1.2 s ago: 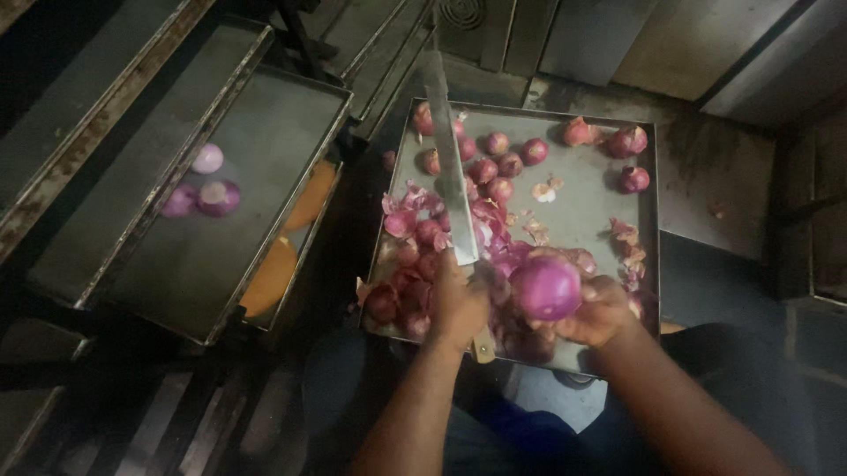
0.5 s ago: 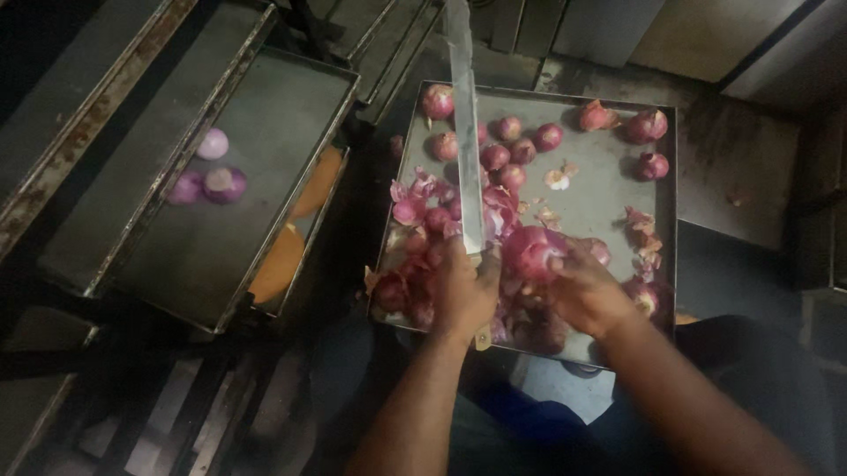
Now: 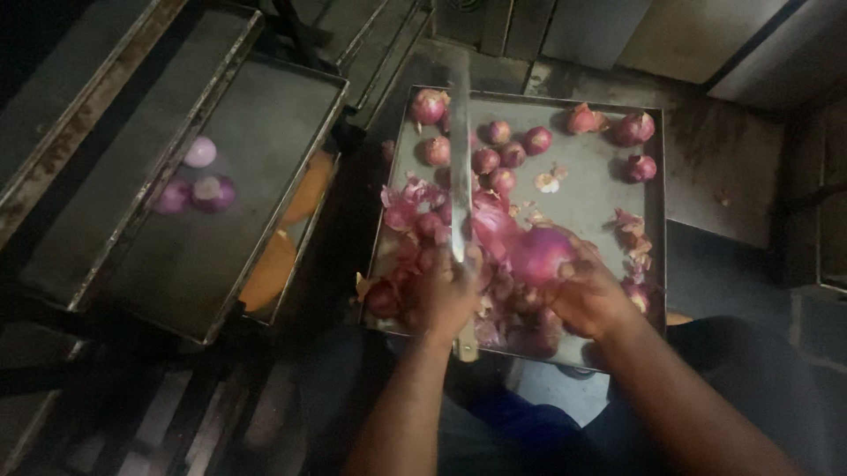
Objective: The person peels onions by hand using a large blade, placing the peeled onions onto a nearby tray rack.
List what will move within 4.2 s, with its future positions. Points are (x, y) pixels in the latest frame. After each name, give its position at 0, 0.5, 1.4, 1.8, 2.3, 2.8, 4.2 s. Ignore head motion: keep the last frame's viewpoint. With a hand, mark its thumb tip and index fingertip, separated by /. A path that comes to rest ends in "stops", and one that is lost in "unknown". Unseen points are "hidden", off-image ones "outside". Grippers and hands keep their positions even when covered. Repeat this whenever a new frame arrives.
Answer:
long knife with wooden handle: (461, 205) (433, 213) (578, 201) (507, 213) (548, 253) (494, 184) (563, 206)
large peeled red onion: (543, 255) (550, 255) (559, 258) (563, 239) (585, 233) (538, 266) (539, 265)
left hand: (479, 254)/(470, 252) (480, 251)/(448, 239) (534, 281)/(520, 280) (524, 274)/(509, 270) (544, 292)/(548, 303) (492, 257)/(486, 257) (510, 280)/(499, 262)
right hand: (562, 269)/(537, 230) (576, 267)/(543, 229) (569, 262)/(545, 235) (566, 256)/(568, 210) (581, 259)/(598, 208) (553, 290)/(522, 246) (545, 270)/(536, 237)

